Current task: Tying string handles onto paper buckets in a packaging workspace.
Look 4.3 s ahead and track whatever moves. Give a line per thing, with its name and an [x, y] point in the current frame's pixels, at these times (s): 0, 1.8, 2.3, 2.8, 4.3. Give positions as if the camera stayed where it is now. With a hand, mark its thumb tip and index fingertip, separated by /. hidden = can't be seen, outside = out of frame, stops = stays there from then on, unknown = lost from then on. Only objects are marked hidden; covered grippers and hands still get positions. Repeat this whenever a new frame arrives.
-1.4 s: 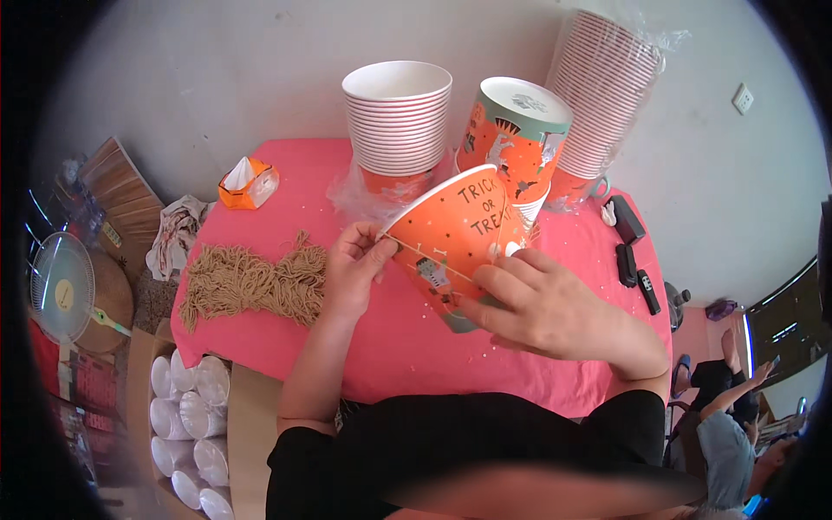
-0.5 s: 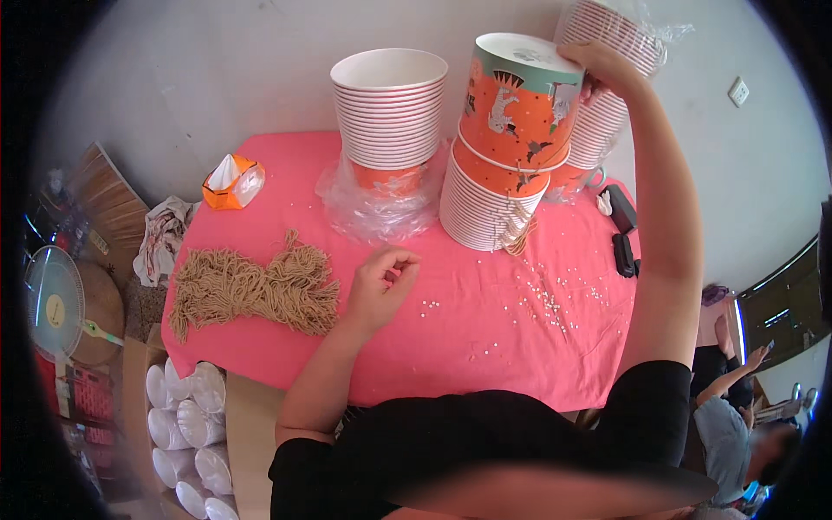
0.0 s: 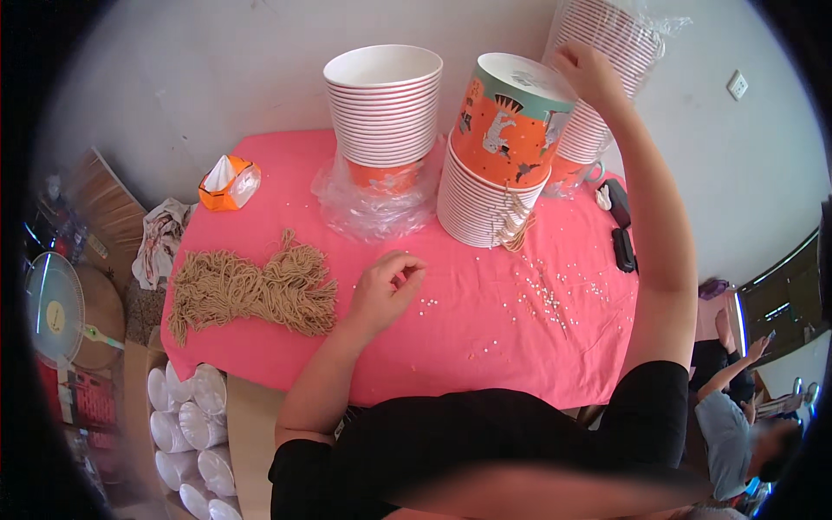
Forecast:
orange Trick or Treat paper bucket: [382, 74] [420, 256] [426, 294] [397, 294] [427, 275]
left hand: [421, 274]/[421, 265] [330, 222]/[363, 213] [368, 264]/[400, 242] [357, 238]/[394, 228] [373, 262]/[380, 220]
right hand: [548, 59]/[555, 65] [499, 207]/[491, 189] [491, 242]/[480, 231] [478, 275]/[470, 263] [476, 325]/[470, 314]

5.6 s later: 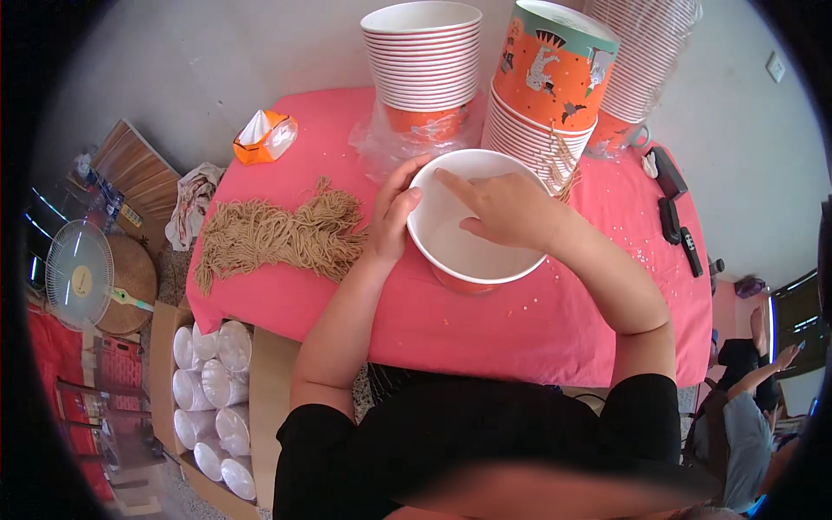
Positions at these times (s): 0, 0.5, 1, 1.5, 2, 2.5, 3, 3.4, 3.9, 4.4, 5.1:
orange Trick or Treat paper bucket: [477, 222] [487, 224] [487, 224] [486, 225] [487, 225] [488, 223] [493, 222] stops
piece of tan twine: hidden hidden hidden hidden hidden [357, 221] [423, 258] [427, 254] [432, 251] [436, 244] [444, 254]
left hand: [414, 190]/[426, 160] [410, 180]/[419, 175] [357, 202]/[355, 198] [347, 223]/[347, 216] [347, 227]/[346, 221] [361, 223]/[359, 222] [431, 257]/[425, 257] [437, 251]/[431, 252] [441, 249]/[433, 249] [439, 249]/[430, 242] [413, 306]/[434, 296]
right hand: [470, 225]/[448, 179] [472, 277]/[467, 261] [542, 274]/[516, 249] [518, 285]/[493, 260] [515, 284]/[493, 258] [515, 277]/[496, 264] [524, 273]/[509, 256] [512, 247]/[499, 240] [480, 240]/[470, 232] [487, 222]/[482, 215] [650, 198]/[650, 192]

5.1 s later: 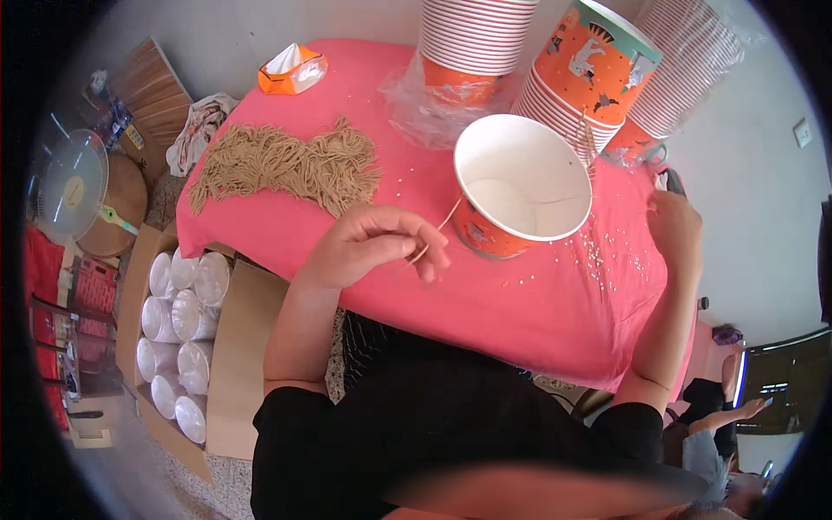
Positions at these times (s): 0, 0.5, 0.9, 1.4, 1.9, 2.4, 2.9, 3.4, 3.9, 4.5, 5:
piece of tan twine: [462, 198] [450, 188] [445, 194] [476, 182] [482, 178] [483, 174] [476, 191] [477, 195] [481, 203] [470, 205] [467, 207]
left hand: [419, 244]/[442, 239] [434, 193]/[427, 191] [424, 149]/[438, 146] [460, 177]/[475, 173] [470, 183]/[473, 176] [474, 197]/[477, 196] [469, 200]/[476, 200] [471, 204]/[476, 203] [449, 207]/[451, 203] [459, 212]/[462, 207] [464, 214]/[463, 208]
right hand: [659, 207]/[660, 202] [524, 225]/[520, 211] [521, 209]/[514, 205] [507, 183]/[504, 176] [505, 174]/[498, 165] [510, 152]/[510, 141] [493, 195]/[492, 185] [494, 197]/[496, 189] [517, 209]/[524, 204] [490, 208]/[491, 201] [485, 213]/[487, 208]

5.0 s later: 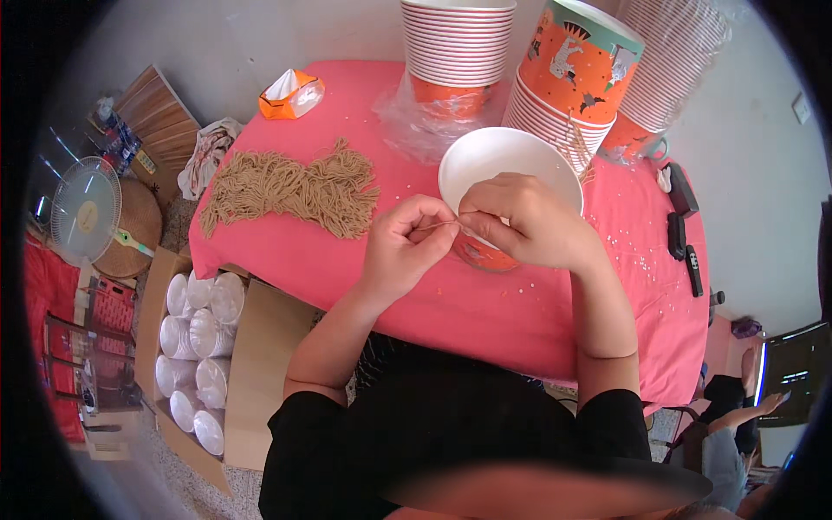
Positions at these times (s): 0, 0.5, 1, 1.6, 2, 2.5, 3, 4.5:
piece of tan twine: [455, 221] [455, 221] [451, 232] [446, 219] [443, 217] [450, 219] [454, 208] [480, 195]
left hand: [454, 228]/[452, 222] [453, 225]/[451, 219] [452, 235]/[447, 229] [441, 225]/[439, 218] [436, 213]/[438, 210] [439, 221]/[442, 214] [440, 217]/[443, 215] [455, 210]/[454, 203]
right hand: [472, 225]/[474, 220] [468, 224]/[475, 225] [464, 232]/[473, 234] [464, 226]/[463, 216] [459, 221]/[452, 206] [462, 227]/[464, 213] [473, 216]/[474, 201] [514, 177]/[513, 173]

